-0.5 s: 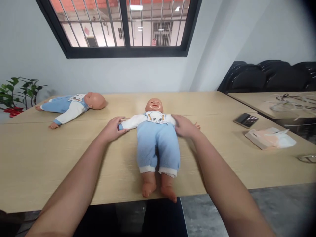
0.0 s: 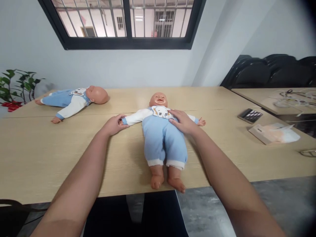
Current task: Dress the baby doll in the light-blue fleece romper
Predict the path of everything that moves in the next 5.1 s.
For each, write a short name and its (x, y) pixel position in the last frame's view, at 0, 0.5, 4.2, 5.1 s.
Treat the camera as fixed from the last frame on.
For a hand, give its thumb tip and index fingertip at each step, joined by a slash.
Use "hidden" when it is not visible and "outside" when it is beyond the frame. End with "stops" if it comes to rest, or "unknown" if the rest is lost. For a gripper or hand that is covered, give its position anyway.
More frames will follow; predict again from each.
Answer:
left hand: (129, 126)/(127, 117) (149, 122)/(150, 117) (142, 124)/(142, 125) (144, 120)/(144, 129)
right hand: (169, 120)/(166, 110) (171, 116)/(169, 115) (143, 120)/(146, 121) (168, 106)/(167, 112)

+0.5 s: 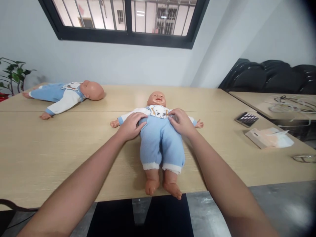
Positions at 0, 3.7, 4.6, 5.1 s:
baby doll in blue and white outfit: (159, 128) (159, 130) (160, 129) (162, 122)
left hand: (146, 122)/(148, 117) (139, 124)/(139, 125) (141, 120)/(141, 129) (147, 116)/(157, 118)
right hand: (169, 117)/(167, 115) (140, 120)/(143, 121) (167, 106)/(165, 112) (170, 105)/(166, 111)

